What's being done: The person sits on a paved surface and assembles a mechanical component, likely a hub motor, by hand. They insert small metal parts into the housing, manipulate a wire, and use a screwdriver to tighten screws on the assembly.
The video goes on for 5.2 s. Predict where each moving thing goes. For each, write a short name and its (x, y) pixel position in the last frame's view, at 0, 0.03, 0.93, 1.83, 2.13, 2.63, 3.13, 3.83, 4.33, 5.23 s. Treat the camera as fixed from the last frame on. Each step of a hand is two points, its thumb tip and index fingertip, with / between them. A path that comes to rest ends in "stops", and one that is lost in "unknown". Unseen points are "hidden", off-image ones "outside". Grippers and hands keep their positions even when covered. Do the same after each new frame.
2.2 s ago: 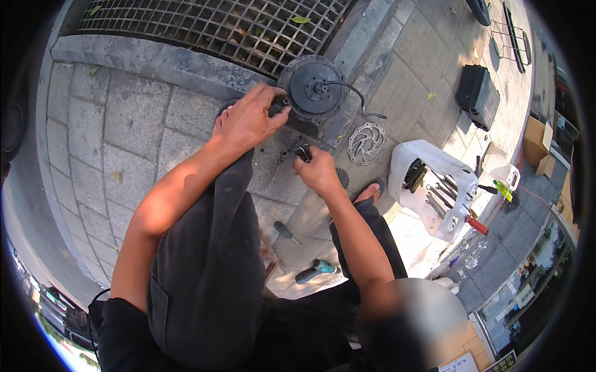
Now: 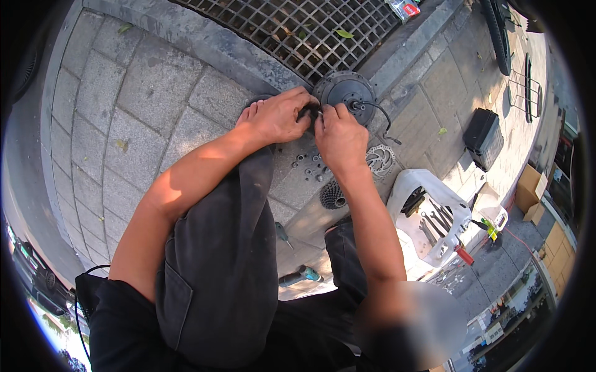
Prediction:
black-handled hex key tool: (319, 114) (319, 115) (315, 112) (310, 111) (310, 114) (309, 114) hidden hidden hidden (330, 118)
small dark metal part: (308, 111) (308, 111) (308, 108) (305, 106) (306, 108) (302, 110) (293, 107) (286, 103) (283, 102) (305, 109)
left hand: (308, 116)/(315, 104) (309, 116)/(315, 104) (303, 111)/(313, 102) (301, 110)/(312, 102) (300, 110)/(312, 103) (306, 117)/(311, 103) (302, 111)/(309, 98) (298, 109)/(303, 98) (296, 110)/(300, 99) (309, 115)/(311, 103)
right hand: (320, 118)/(326, 116) (321, 117)/(326, 115) (323, 121)/(325, 115) (320, 129)/(323, 113) (319, 127)/(323, 115) (317, 124)/(320, 117) (313, 124)/(318, 112) (307, 120)/(313, 109) (304, 124)/(309, 109) (329, 124)/(336, 122)

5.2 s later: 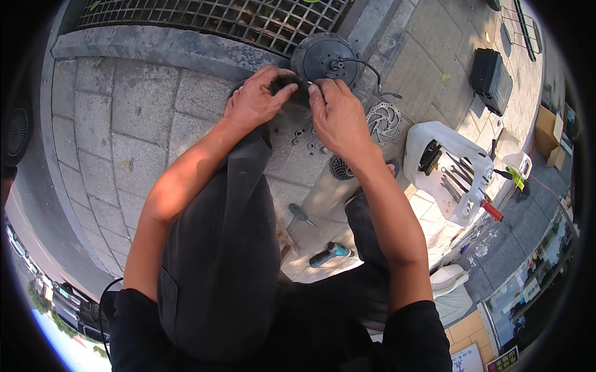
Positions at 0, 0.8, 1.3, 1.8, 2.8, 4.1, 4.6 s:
black-handled hex key tool: (311, 86) (329, 85) (318, 90) (326, 98) (320, 93) (329, 91) (320, 91)
small dark metal part: (287, 84) (291, 84) (301, 89) (307, 91) (312, 87) stops
left hand: (292, 88)/(292, 76) (298, 87)/(297, 74) (300, 91)/(306, 80) (301, 89)/(311, 80) (303, 93)/(315, 82) stops
right hand: (310, 92)/(319, 88) (325, 85)/(331, 78) (310, 91)/(321, 89) (311, 96)/(330, 105) (313, 85)/(332, 86) (316, 98)/(335, 102) (314, 93)/(340, 93)

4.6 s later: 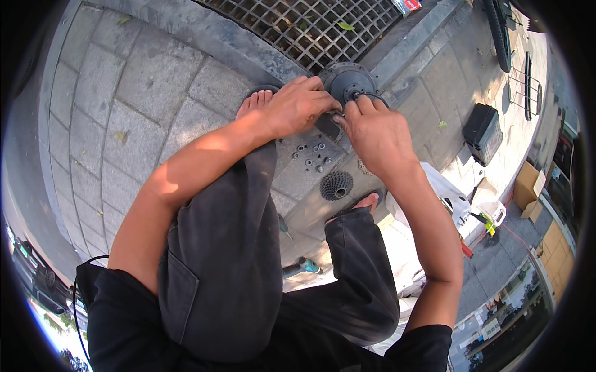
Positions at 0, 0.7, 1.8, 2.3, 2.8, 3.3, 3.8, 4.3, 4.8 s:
black-handled hex key tool: (342, 115) (346, 112) (339, 112) (337, 117) (341, 112) (336, 114) (341, 110) (338, 112) (405, 210)
small dark metal part: (333, 112) (335, 109) (332, 111) (330, 111) (333, 110) (331, 108) (333, 108) (330, 107) (171, 118)
left hand: (322, 110)/(337, 105) (322, 111)/(337, 104) (322, 111)/(336, 104) (324, 112)/(336, 106) (323, 110)/(339, 104) (321, 110)/(337, 103) (322, 111)/(338, 104) (320, 108)/(338, 97) (179, 132)/(171, 99)
right hand: (338, 116)/(358, 121) (343, 112)/(351, 119) (346, 116)/(353, 111) (338, 123)/(347, 117) (340, 112)/(357, 120) (344, 125)/(351, 121) (345, 102)/(348, 121) (348, 100)/(339, 116) (423, 199)/(399, 209)

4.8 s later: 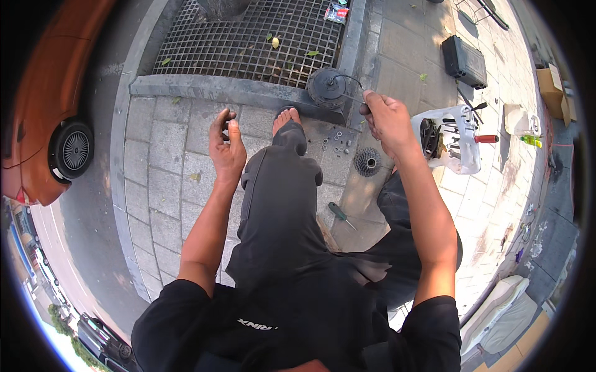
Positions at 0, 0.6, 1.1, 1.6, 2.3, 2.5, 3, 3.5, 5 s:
black-handled hex key tool: (365, 106) (362, 271) (413, 224) (318, 117) (280, 44) (324, 32) (375, 84) (357, 114) (349, 106)
small dark metal part: (230, 117) (136, 257) (166, 251) (260, 122) (267, 93) (289, 42) (317, 53) (352, 123) (345, 118)
left hand: (235, 122)/(228, 110) (143, 258)/(127, 247) (206, 270)/(153, 222) (266, 126)/(245, 93) (272, 94)/(266, 84) (278, 37)/(283, 38) (319, 47)/(321, 45) (347, 110)/(355, 122) (344, 106)/(346, 116)
right hand: (366, 92)/(364, 110) (383, 283)/(345, 261) (424, 228)/(418, 213) (325, 117)/(330, 129) (286, 47)/(298, 56) (324, 31)/(334, 36) (369, 78)/(379, 88) (357, 110)/(366, 118) (344, 109)/(356, 111)

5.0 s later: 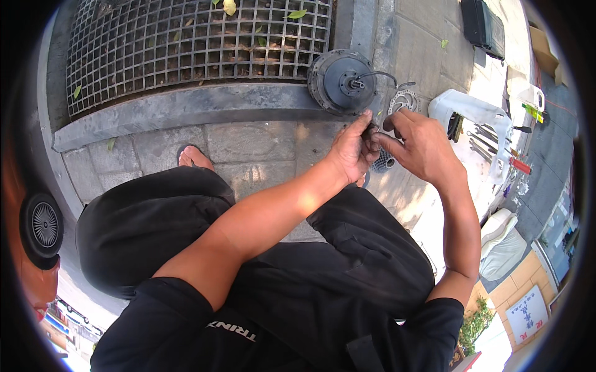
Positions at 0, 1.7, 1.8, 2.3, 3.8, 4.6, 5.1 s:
black-handled hex key tool: (388, 128) (393, 130) (408, 129) (383, 124) (378, 131) (395, 125) (383, 127)
right hand: (383, 135)/(398, 135) (395, 120)/(400, 139) (397, 125)/(405, 128) (381, 122)/(390, 134) (378, 122)/(377, 147) (383, 127)/(393, 135) (375, 140)/(389, 135)

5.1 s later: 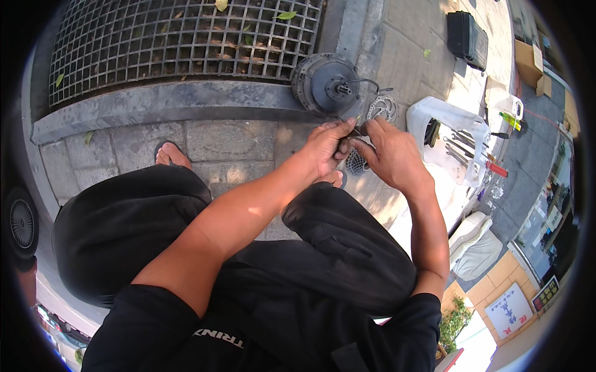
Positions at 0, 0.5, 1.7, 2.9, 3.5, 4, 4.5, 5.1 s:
black-handled hex key tool: (366, 131) (373, 129) (357, 137) (387, 114) (382, 108) (396, 112) (387, 108) (386, 114)
small dark metal part: (354, 130) (353, 126) (352, 130) (376, 112) (372, 110) (374, 109) stops
left hand: (352, 119)/(352, 129) (351, 116)/(354, 126) (352, 116)/(353, 129) (376, 101)/(377, 111) stops
right hand: (358, 143)/(371, 138) (365, 127)/(377, 135) (358, 130)/(365, 145) (389, 115)/(396, 125) (385, 113)/(393, 119) (386, 109)/(393, 120) (382, 110)/(395, 116) (381, 106)/(391, 115)

